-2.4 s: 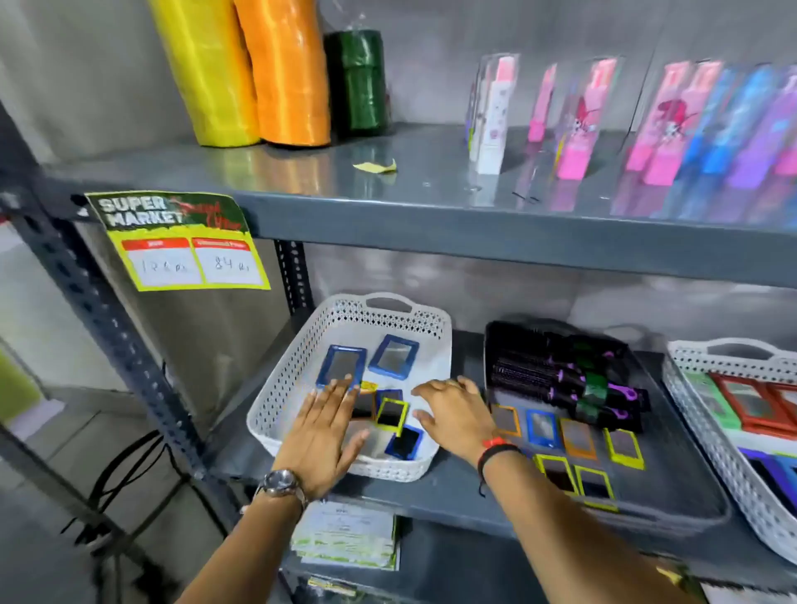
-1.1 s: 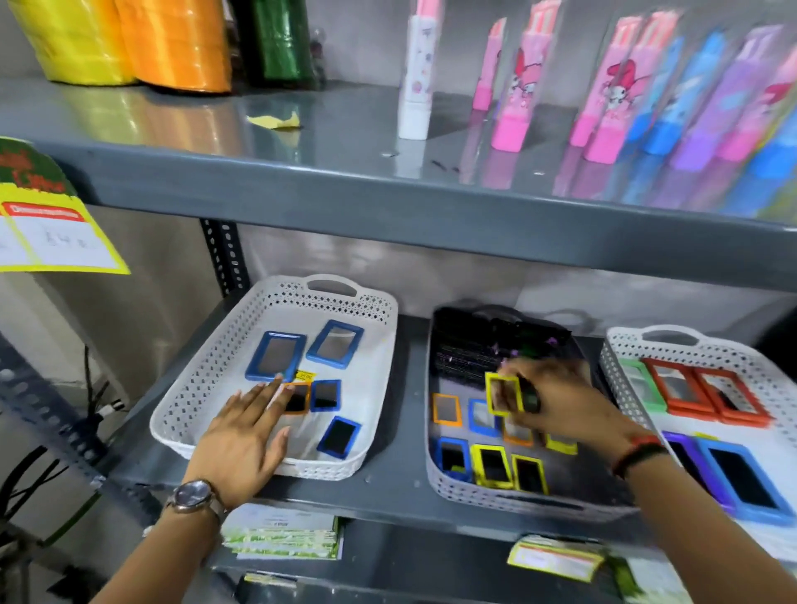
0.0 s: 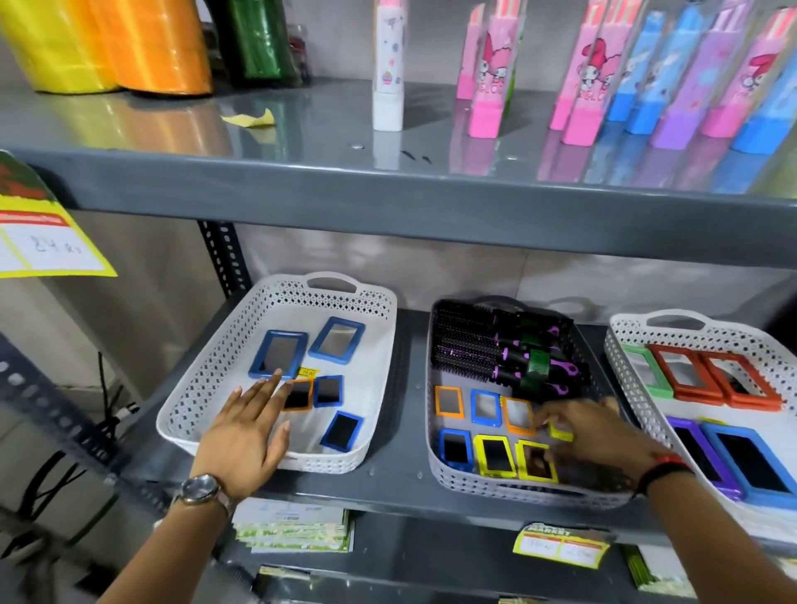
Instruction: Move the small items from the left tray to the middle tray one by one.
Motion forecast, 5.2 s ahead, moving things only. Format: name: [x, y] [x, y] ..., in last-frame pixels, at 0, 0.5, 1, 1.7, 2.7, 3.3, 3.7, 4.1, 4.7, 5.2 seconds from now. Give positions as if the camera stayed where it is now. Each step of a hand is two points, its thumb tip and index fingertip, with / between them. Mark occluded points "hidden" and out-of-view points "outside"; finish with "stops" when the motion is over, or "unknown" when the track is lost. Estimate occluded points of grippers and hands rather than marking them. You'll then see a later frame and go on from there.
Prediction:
small blue mirror: [341, 431] [336, 432] [336, 414] [582, 456] [574, 466] [568, 465] [568, 465] [568, 465] hidden hidden
small blue mirror: [329, 390] [329, 390] [329, 390] [329, 390] [329, 390] [322, 391] [325, 389] [469, 354] [577, 462] [567, 459]
left hand: [290, 403]/[276, 388] [286, 402]/[279, 384] [288, 403]/[282, 382] [289, 404]/[271, 385] [289, 402]/[274, 385] [281, 419]/[279, 388] [282, 420]/[279, 387] [282, 419]/[273, 389] stops
right hand: [541, 449]/[532, 433] [330, 439]/[351, 415] [340, 437]/[346, 400] [588, 462]/[585, 460] [571, 444]/[552, 408] [332, 411]/[331, 389] [335, 389]/[334, 374] [478, 372]/[467, 336] [573, 467]/[560, 448] [472, 380]/[455, 360]

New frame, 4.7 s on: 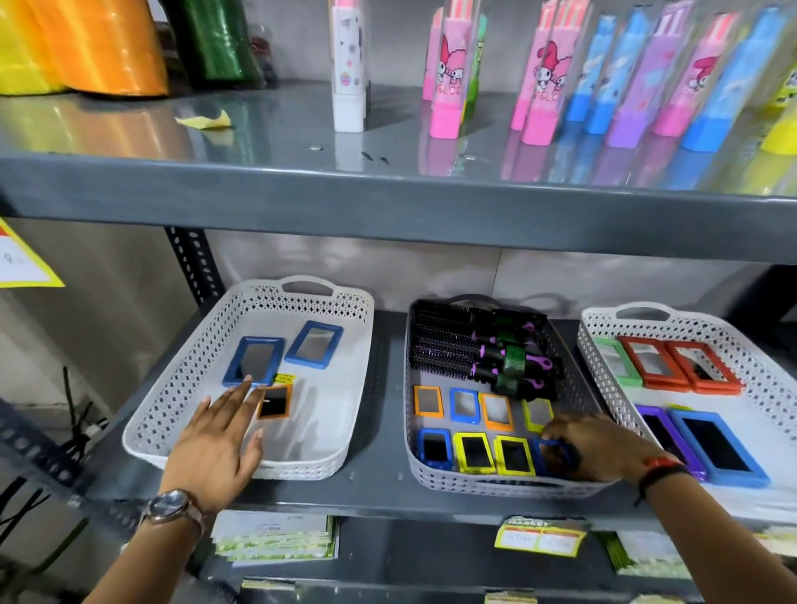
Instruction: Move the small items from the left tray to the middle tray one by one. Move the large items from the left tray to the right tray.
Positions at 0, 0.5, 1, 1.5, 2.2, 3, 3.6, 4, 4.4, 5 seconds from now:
small orange mirror: [274, 401] [274, 401] [276, 401] [303, 367] [430, 398] stops
large blue mirror: [314, 344] [314, 344] [314, 344] [314, 344] [314, 344] [314, 344] [312, 350] [316, 363] [314, 377] [369, 330]
left hand: [260, 419]/[247, 397] [258, 422]/[249, 397] [258, 430]/[256, 389] [256, 412]/[253, 386] [262, 413]/[256, 387] [260, 414]/[258, 392] [260, 429]/[261, 386] [260, 429]/[259, 388] [260, 431]/[261, 388] [312, 374]/[297, 344]
right hand: [550, 460]/[538, 442] [449, 379]/[433, 359] [285, 425]/[288, 394] [315, 386]/[319, 367] [440, 409]/[436, 403] [363, 342]/[359, 334] [326, 362]/[321, 360] [314, 401]/[330, 366] [321, 410]/[318, 344] [382, 374]/[362, 292]

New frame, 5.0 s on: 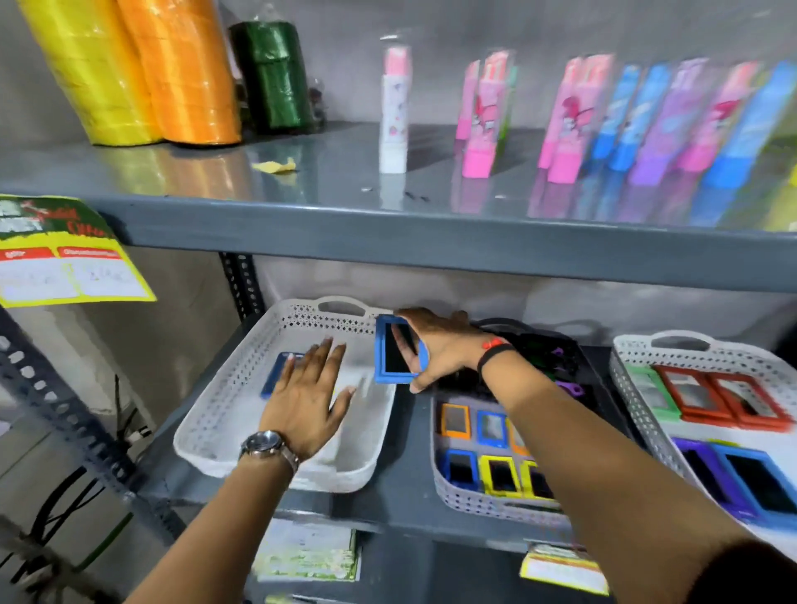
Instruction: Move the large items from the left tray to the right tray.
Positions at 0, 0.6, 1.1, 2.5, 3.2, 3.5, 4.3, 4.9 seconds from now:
large blue mirror: [401, 349] outside outside hidden hidden hidden outside hidden
large blue mirror: [281, 374] [281, 374] [281, 374] [281, 374] [293, 376] [326, 376] outside outside
left hand: [347, 389]/[333, 360] [776, 473]/[723, 471] outside/[772, 453] [308, 410]/[303, 412] [306, 431]/[306, 413] [306, 432]/[301, 415] [715, 462]/[655, 439] outside/[728, 498]
right hand: [413, 392]/[395, 313] outside outside/[796, 443] [339, 374]/[330, 358] [300, 404]/[307, 368] [333, 407]/[331, 350] outside/[777, 369] outside/[786, 439]

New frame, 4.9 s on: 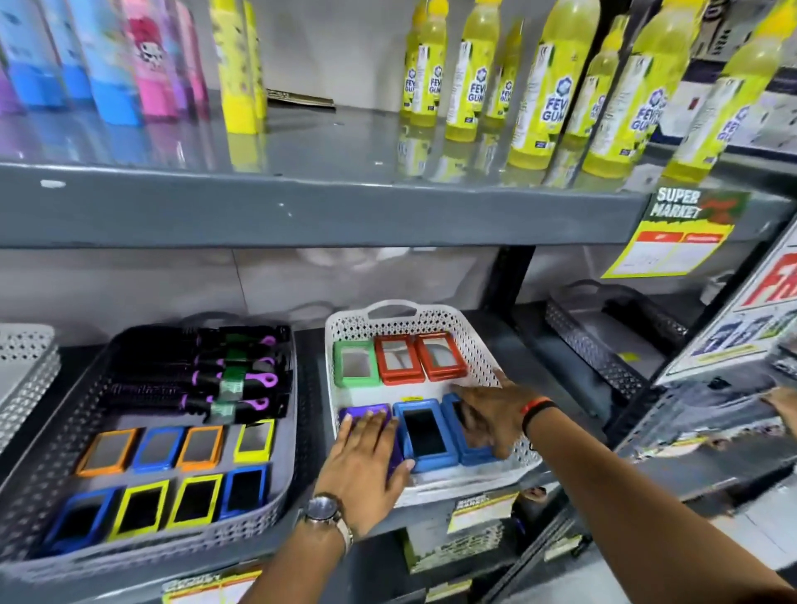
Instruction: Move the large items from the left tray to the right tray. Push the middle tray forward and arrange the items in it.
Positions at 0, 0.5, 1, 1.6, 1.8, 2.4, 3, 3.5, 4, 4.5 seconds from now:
white perforated tray: [421, 396] [421, 396] [421, 396] [421, 396] [421, 396] [420, 399] [428, 389] [437, 385] stops
left hand: [410, 451]/[383, 454] [431, 455]/[409, 381] [428, 469]/[421, 382] [427, 474]/[429, 383] [427, 477]/[427, 383] [351, 420]/[330, 367] [352, 416]/[338, 370] [236, 370]/[217, 339] [51, 463]/[37, 433] [39, 476]/[49, 434]
right hand: [500, 455]/[447, 383] [491, 469]/[449, 381] [491, 466]/[447, 383] [491, 465]/[447, 382] [492, 467]/[446, 379] [518, 407]/[515, 381] [521, 388]/[513, 375] [378, 361]/[372, 346] [291, 430]/[296, 386] [306, 427]/[303, 379]

